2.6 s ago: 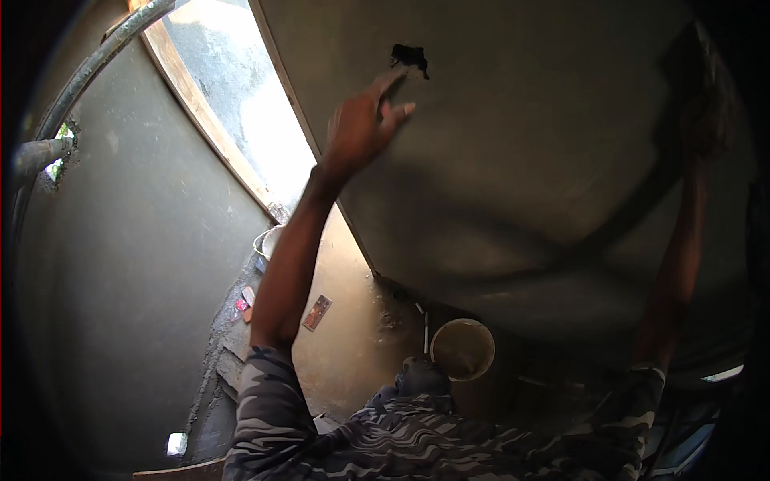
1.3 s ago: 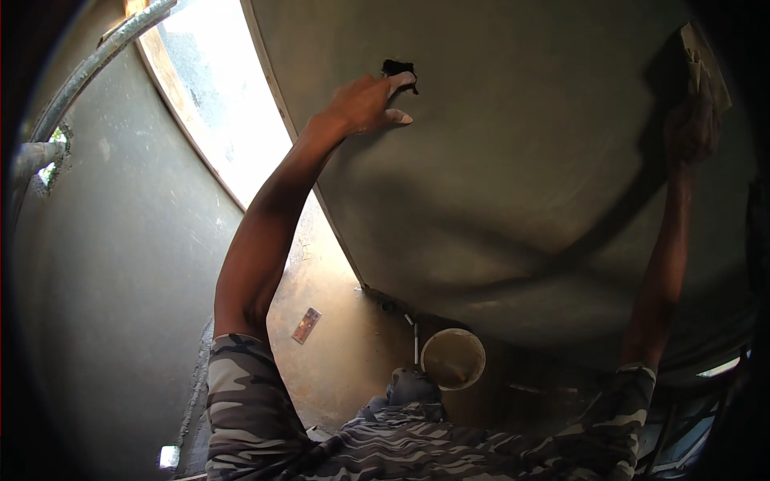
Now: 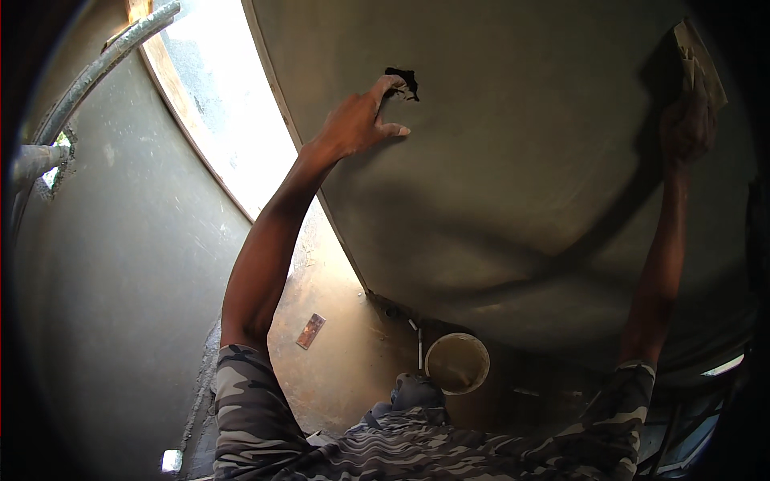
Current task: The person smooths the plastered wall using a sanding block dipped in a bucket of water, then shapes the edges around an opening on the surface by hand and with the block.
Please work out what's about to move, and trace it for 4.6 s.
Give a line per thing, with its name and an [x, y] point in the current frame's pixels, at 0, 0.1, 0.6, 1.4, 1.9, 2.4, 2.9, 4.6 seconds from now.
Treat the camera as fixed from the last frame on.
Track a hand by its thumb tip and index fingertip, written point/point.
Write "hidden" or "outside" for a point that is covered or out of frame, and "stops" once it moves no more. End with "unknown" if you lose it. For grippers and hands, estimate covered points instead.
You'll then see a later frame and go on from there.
left hand: [404, 133]/[395, 89] [409, 129]/[400, 85] [415, 129]/[404, 88] [401, 126]/[395, 82] [405, 132]/[397, 81] [404, 130]/[399, 84] [404, 126]/[395, 83] [290, 303]/[283, 304]

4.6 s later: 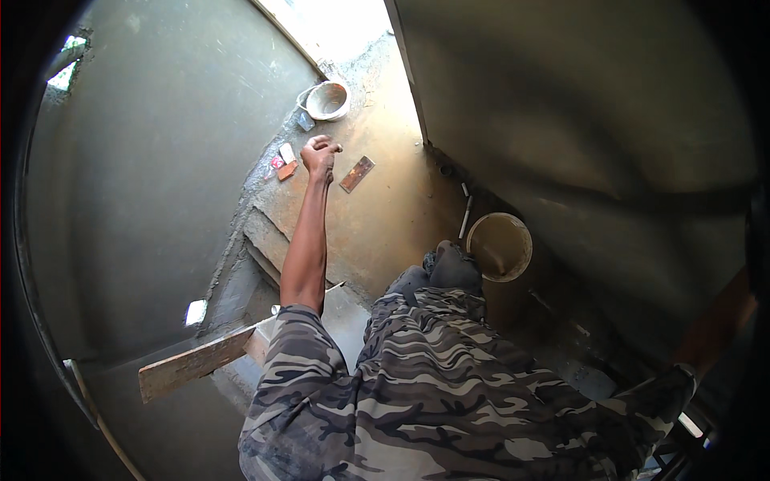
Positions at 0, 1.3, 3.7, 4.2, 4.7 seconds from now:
left hand: [341, 138]/[333, 140] outside outside outside outside

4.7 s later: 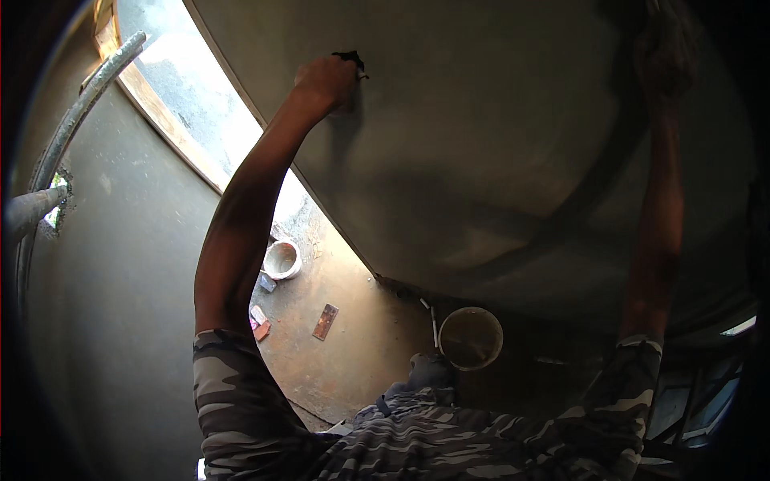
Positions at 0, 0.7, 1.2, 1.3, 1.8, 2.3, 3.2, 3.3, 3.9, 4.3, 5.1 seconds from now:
left hand: [335, 99]/[345, 76] [286, 170]/[288, 146] [295, 296]/[281, 300] [307, 257]/[298, 264] [337, 68]/[345, 56] [330, 68]/[333, 55] [341, 53]/[339, 59] [341, 53]/[339, 59] [300, 210]/[303, 204] [336, 191]/[328, 180] [314, 81]/[331, 50]

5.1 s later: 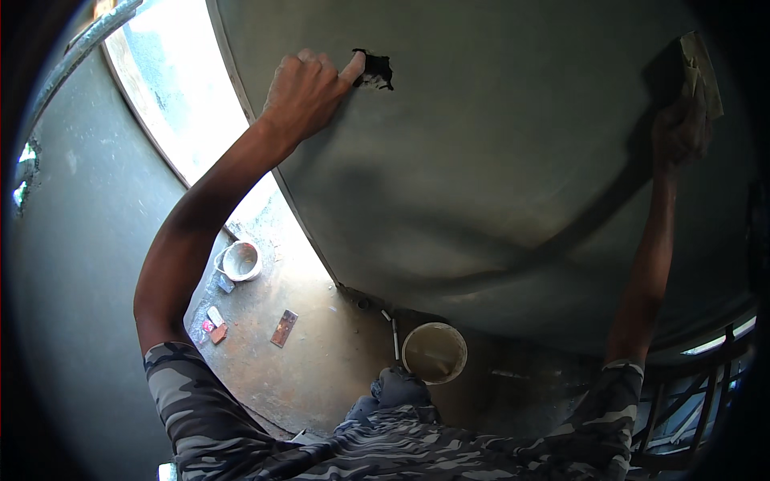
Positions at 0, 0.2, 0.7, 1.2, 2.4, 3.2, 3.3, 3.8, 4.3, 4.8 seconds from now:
left hand: [329, 82]/[355, 51] [333, 82]/[356, 54] [343, 78]/[356, 55] [346, 79]/[356, 56] [387, 71]/[376, 55] [354, 65]/[376, 59] [357, 63]/[376, 58] [383, 82]/[383, 66] [394, 89]/[389, 67] [401, 69]/[395, 64]

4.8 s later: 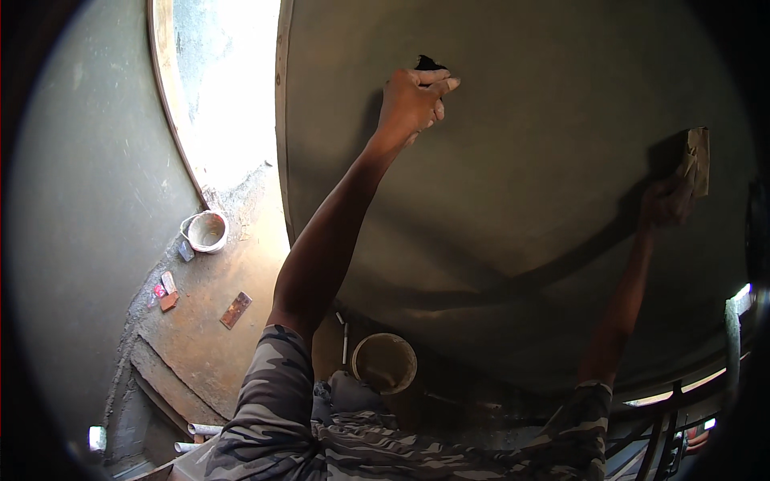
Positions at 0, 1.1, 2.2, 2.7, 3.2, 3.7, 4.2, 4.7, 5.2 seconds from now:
left hand: [455, 85]/[447, 78] [432, 96]/[426, 94] [454, 99]/[436, 94] [450, 107]/[433, 95] [451, 105]/[435, 95] [450, 103]/[435, 97] [299, 279]/[295, 279] [272, 298]/[262, 290] [418, 134]/[425, 83]

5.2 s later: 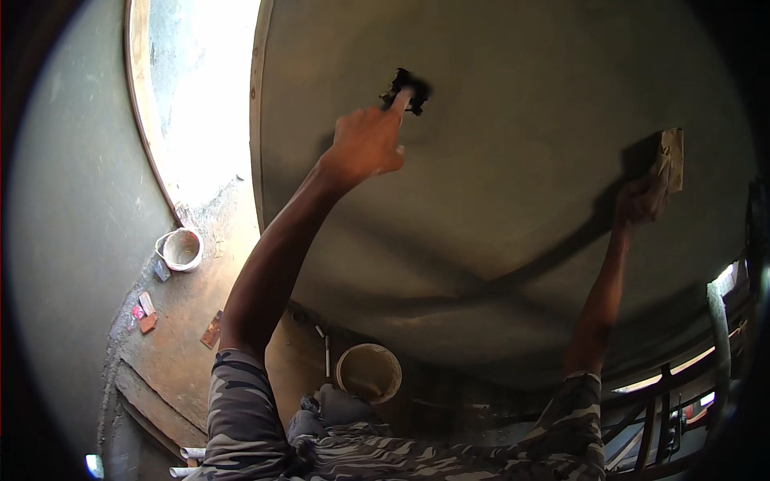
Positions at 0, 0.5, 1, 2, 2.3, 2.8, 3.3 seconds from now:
left hand: [397, 147]/[404, 96] [400, 137]/[406, 93] [445, 108]/[428, 92] [431, 101]/[426, 102] [427, 96]/[426, 107] [420, 93]/[427, 91] [406, 100]/[406, 109]

